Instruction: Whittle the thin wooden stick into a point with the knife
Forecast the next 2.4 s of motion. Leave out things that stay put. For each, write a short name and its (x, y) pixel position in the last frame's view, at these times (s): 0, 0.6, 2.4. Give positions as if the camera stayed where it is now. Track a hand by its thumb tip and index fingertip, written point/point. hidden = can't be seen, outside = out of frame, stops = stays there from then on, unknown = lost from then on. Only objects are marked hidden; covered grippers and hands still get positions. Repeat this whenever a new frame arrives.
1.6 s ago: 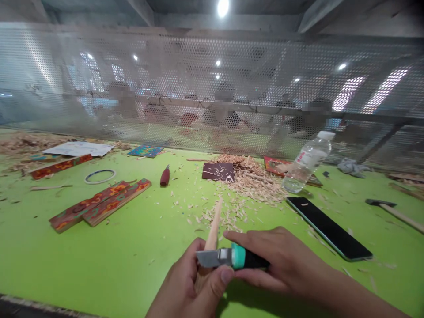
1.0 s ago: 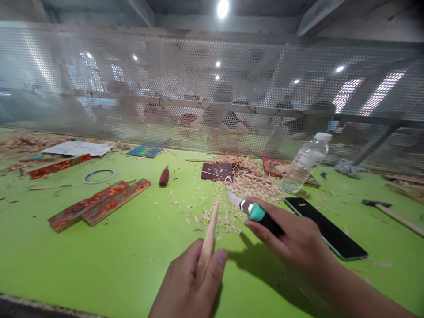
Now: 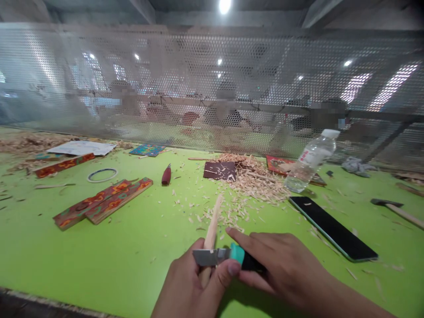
black and teal utility knife: (238, 256) (247, 228) (257, 217)
left hand: (232, 255)/(223, 271) (233, 256)/(221, 262) (226, 244)/(222, 270)
right hand: (237, 271)/(227, 235) (240, 237)/(234, 215) (247, 223)/(244, 217)

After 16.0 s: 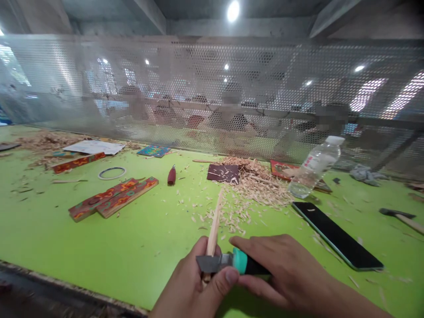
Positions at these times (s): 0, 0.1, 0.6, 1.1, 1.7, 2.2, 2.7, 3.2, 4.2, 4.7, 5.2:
thin tapered wooden stick: (213, 234) (214, 234) (208, 238) (210, 233) (212, 233) (213, 235) (210, 228) (209, 228) (227, 191) (223, 193) (226, 200)
black and teal utility knife: (241, 261) (242, 260) (244, 239) (240, 259) (240, 260) (244, 237) (254, 221) (253, 221) (259, 207) (258, 211) (242, 223)
left hand: (242, 264)/(228, 267) (236, 258)/(228, 267) (246, 265)/(225, 264) (236, 257)/(224, 267) (237, 259)/(224, 268) (229, 247)/(219, 270) (225, 250)/(222, 261) (227, 252)/(224, 249) (231, 211)/(238, 206) (240, 219)/(221, 220) (250, 224)/(224, 235)
right hand: (238, 281)/(229, 250) (239, 276)/(230, 246) (239, 250)/(232, 229) (236, 277)/(228, 249) (234, 277)/(231, 259) (244, 241)/(238, 223) (243, 227)/(247, 234) (240, 229)/(250, 237) (246, 204)/(248, 222) (249, 215)/(251, 226) (238, 233)/(231, 220)

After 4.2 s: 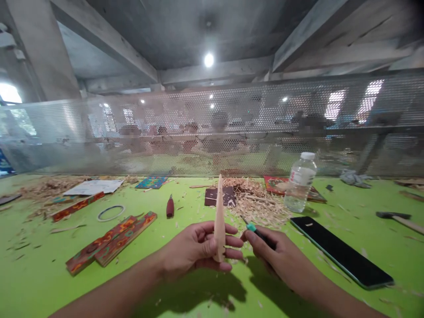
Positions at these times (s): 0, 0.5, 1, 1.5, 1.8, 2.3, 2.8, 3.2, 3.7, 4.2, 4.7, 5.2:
thin tapered wooden stick: (220, 221) (217, 223) (222, 229) (220, 238) (225, 239) (220, 244) (222, 240) (222, 238) (220, 241) (219, 244) (221, 243) (223, 244)
black and teal utility knife: (255, 231) (255, 236) (243, 252) (246, 236) (245, 257) (253, 226) (247, 245) (246, 253) (251, 232) (245, 242) (253, 231) (245, 251)
left hand: (225, 242)/(234, 234) (234, 249)/(220, 252) (246, 254)/(225, 269) (246, 252)/(230, 264) (250, 261)/(227, 277) (240, 244)/(224, 272) (242, 252)/(233, 258) (243, 254)/(232, 266) (245, 255)/(229, 264) (242, 249)/(231, 267) (235, 248)/(221, 260) (247, 258)/(230, 270)
right hand: (242, 231)/(249, 250) (246, 243)/(251, 255) (240, 264)/(233, 250) (244, 247)/(238, 235) (243, 269)/(233, 250) (248, 240)/(243, 223) (244, 255)/(237, 242) (244, 266)/(236, 245) (248, 242)/(242, 229) (246, 247)/(240, 231) (245, 237)/(249, 246) (244, 263)/(236, 248)

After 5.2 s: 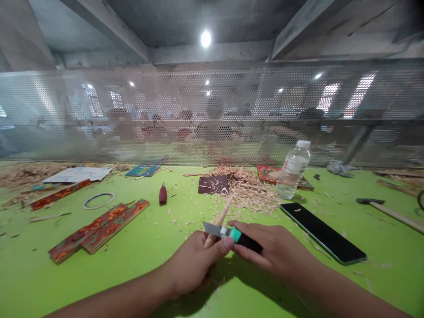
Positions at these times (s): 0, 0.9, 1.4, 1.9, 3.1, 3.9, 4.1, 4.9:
thin tapered wooden stick: (215, 230) (228, 231) (224, 214) (213, 211) (208, 263) (203, 261) (204, 258) (203, 257)
black and teal utility knife: (237, 235) (263, 205) (267, 202) (254, 219) (247, 231) (247, 227) (256, 220) (258, 222)
left hand: (239, 242)/(221, 253) (225, 231)/(231, 252) (210, 211)/(209, 215) (186, 188)/(199, 197) (209, 207)/(208, 223) (207, 206)/(200, 225) stops
right hand: (235, 246)/(228, 233) (247, 205)/(248, 212) (248, 201)/(251, 217) (234, 228)/(241, 233) (228, 236)/(243, 251) (241, 219)/(238, 242) (249, 210)/(242, 229) (253, 215)/(249, 235)

